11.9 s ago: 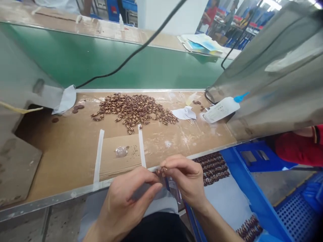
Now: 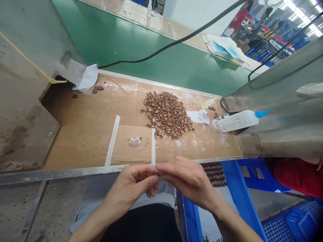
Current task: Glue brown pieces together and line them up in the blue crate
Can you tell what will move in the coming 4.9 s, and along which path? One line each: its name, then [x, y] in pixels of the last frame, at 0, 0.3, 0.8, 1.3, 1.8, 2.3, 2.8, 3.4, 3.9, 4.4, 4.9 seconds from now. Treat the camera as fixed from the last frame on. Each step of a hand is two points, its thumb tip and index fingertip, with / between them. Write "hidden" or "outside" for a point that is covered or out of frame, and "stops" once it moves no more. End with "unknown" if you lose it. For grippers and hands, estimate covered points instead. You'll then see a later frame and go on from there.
small brown figurine piece: hidden hidden [143, 171] [140, 177] [146, 158] [150, 142] [129, 144] [128, 145] [128, 145] [124, 155] [122, 154]
brown oval disc: hidden hidden [141, 170] [139, 178] [136, 201] hidden hidden hidden hidden [115, 158] [115, 158]
left hand: [161, 176]/[161, 180] [156, 172]/[157, 175] [140, 171]/[142, 161] [139, 177]/[139, 177] [136, 199]/[139, 192] [114, 169]/[120, 162] [106, 155]/[109, 150] [106, 157]/[109, 150] [106, 158]/[109, 152] [113, 158]/[119, 154] [111, 158]/[117, 155]
right hand: [165, 177]/[156, 169] [157, 172]/[154, 169] [146, 170]/[144, 169] [140, 177]/[139, 176] [146, 173]/[144, 174] [154, 144]/[151, 142] [136, 144]/[127, 144] [136, 145]/[127, 145] [137, 144]/[127, 145] [132, 154]/[125, 152] [127, 154]/[125, 150]

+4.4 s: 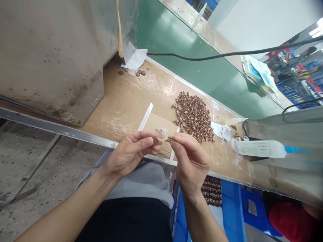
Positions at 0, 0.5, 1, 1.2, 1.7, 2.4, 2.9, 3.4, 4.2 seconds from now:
small brown figurine piece: [169, 141] [163, 139] [161, 140] [161, 139] [160, 140] [160, 139] [161, 140] [202, 151] [198, 151]
brown oval disc: [155, 141] [155, 141] [155, 140] [155, 140] [156, 139] [157, 139] [160, 139] [201, 151] [197, 150]
left hand: [155, 140]/[157, 138] [155, 139]/[156, 138] [155, 138]/[156, 138] [155, 138]/[156, 137] [156, 138]/[156, 137] [158, 137]/[158, 138] [160, 137]/[158, 138] [156, 132]/[161, 135] [161, 135]/[163, 136]
right hand: [174, 143]/[174, 139] [167, 141]/[167, 136] [165, 140]/[166, 136] [165, 140]/[165, 136] [165, 142]/[163, 139] [165, 143]/[163, 139] [166, 145]/[164, 141] [205, 154]/[202, 150] [202, 154]/[198, 150]

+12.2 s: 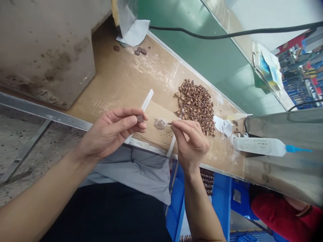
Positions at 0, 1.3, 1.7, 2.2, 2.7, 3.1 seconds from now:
small brown figurine piece: [170, 124] [162, 122] [166, 119] [162, 119] [183, 122] [172, 135]
brown oval disc: [140, 118] [139, 121] [139, 120] [139, 120] [146, 125] [156, 138]
left hand: [140, 119]/[143, 113] [139, 120]/[144, 116] [138, 120]/[143, 115] [139, 120]/[144, 115] [145, 125]/[149, 121] [156, 136]/[158, 135]
right hand: [177, 126]/[173, 123] [171, 125]/[163, 123] [173, 121]/[167, 118] [169, 120]/[162, 117] [189, 126]/[188, 122] [176, 136]/[175, 134]

